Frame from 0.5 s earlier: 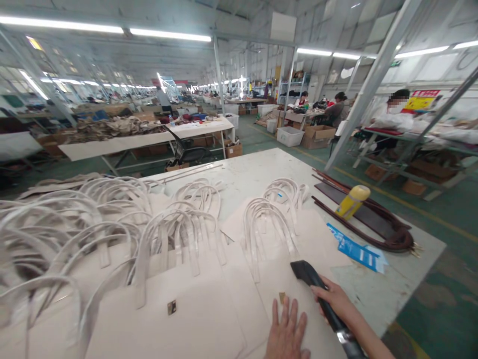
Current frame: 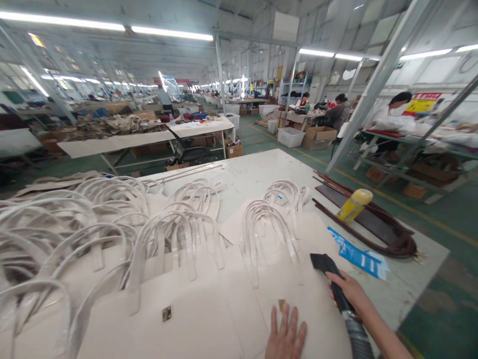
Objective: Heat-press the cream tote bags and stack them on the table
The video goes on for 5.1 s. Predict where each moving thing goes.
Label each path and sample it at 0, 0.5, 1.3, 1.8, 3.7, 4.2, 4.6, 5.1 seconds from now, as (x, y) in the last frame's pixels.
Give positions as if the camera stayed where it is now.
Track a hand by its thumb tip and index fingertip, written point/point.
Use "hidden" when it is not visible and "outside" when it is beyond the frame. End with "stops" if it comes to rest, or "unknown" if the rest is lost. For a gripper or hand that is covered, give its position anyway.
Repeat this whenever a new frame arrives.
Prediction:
black handheld electric tool with hose: (334, 281) (336, 278) (278, 301) outside (338, 339) (358, 348) (375, 356) outside
cream tote bag panel with handle and clasp: (295, 317) (295, 317) (295, 317) (295, 317) (345, 321) outside outside outside
left hand: (295, 351)/(300, 329) outside/(312, 324) (306, 347)/(309, 325) (290, 326)/(289, 289) (288, 276)/(290, 274) outside/(322, 355) outside/(324, 357) outside/(316, 358)
right hand: (323, 278)/(324, 276) (325, 276)/(327, 271) (271, 308)/(262, 285) outside/(327, 343) outside/(326, 329) unknown

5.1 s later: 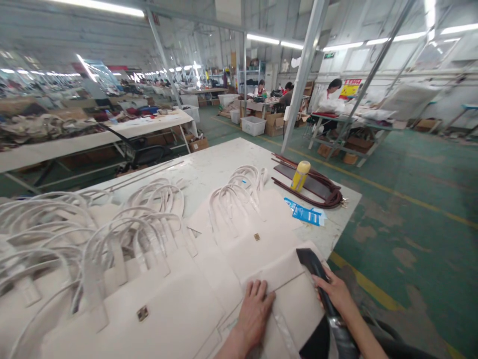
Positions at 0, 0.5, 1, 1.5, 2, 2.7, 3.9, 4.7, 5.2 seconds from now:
black handheld electric tool with hose: (318, 277) (317, 284) (281, 298) (280, 297) (307, 270) (271, 319) (276, 344) (237, 353) (250, 354)
cream tote bag panel with handle and clasp: (290, 309) (286, 310) (284, 300) (286, 292) (286, 295) (291, 286) (252, 260) (241, 269) (246, 269)
left hand: (263, 308)/(270, 296) (250, 313)/(258, 293) (247, 313)/(257, 293) (239, 294)/(246, 280) (243, 290)/(245, 285) (251, 282)/(244, 285) (221, 276)/(223, 259) (221, 302)/(230, 289) (224, 303)/(229, 286)
right hand: (308, 278)/(312, 266) (310, 289)/(314, 275) (279, 311)/(274, 285) (275, 311)/(273, 286) (296, 270)/(299, 262) (275, 351)/(263, 310) outside/(271, 333) outside/(225, 345) outside/(240, 352)

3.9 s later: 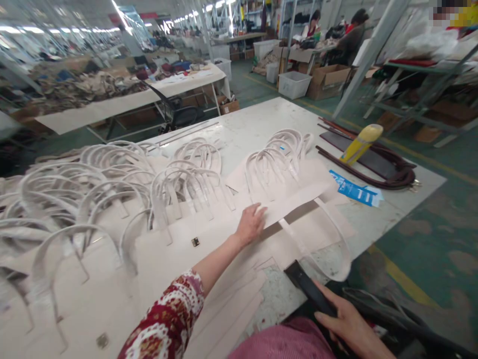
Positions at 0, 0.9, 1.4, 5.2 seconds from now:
black handheld electric tool with hose: (312, 292) (273, 288) (286, 292) (261, 303)
cream tote bag panel with handle and clasp: (300, 219) (283, 225) (289, 227) (284, 240)
left hand: (258, 229)/(260, 215) (256, 249)/(265, 241) (258, 250)/(264, 238) (213, 306)/(215, 284)
right hand: (313, 314)/(305, 283) (279, 310)/(261, 280) (299, 316)/(275, 288) (257, 329)/(255, 295)

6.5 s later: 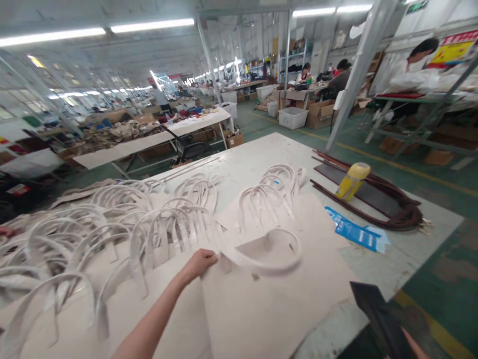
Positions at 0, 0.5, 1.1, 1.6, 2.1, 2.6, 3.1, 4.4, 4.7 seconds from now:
black handheld electric tool with hose: hidden hidden (261, 294) (250, 282) (257, 270) (264, 290) (253, 315) (178, 352) (199, 295)
cream tote bag panel with handle and clasp: (269, 297) (199, 313) (201, 337) (196, 335) (199, 329) outside outside outside outside
left hand: (210, 262)/(205, 269) (179, 272)/(184, 259) (213, 282)/(220, 279) (215, 284)/(222, 279) (212, 287)/(217, 287) outside outside/(206, 345) outside/(206, 341) (190, 343)/(191, 313)

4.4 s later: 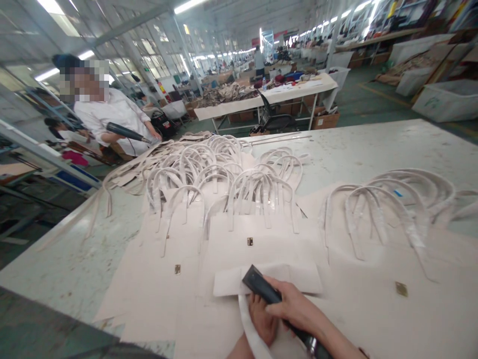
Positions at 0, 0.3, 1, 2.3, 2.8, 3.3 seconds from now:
black handheld electric tool with hose: (267, 291) (297, 263) (412, 353) (387, 266) (376, 268) (364, 272)
cream tote bag panel with handle and clasp: (265, 309) (264, 288) (290, 259) (313, 229) stops
left hand: (271, 313)/(273, 293) (261, 285)/(266, 264) (249, 222)/(251, 213) (359, 329)/(358, 294) (345, 316)/(351, 307) unknown
right hand: (268, 312)/(253, 286) (293, 282)/(287, 252) outside/(405, 346) (378, 264)/(378, 255) (368, 264)/(365, 251) (357, 278)/(355, 257)

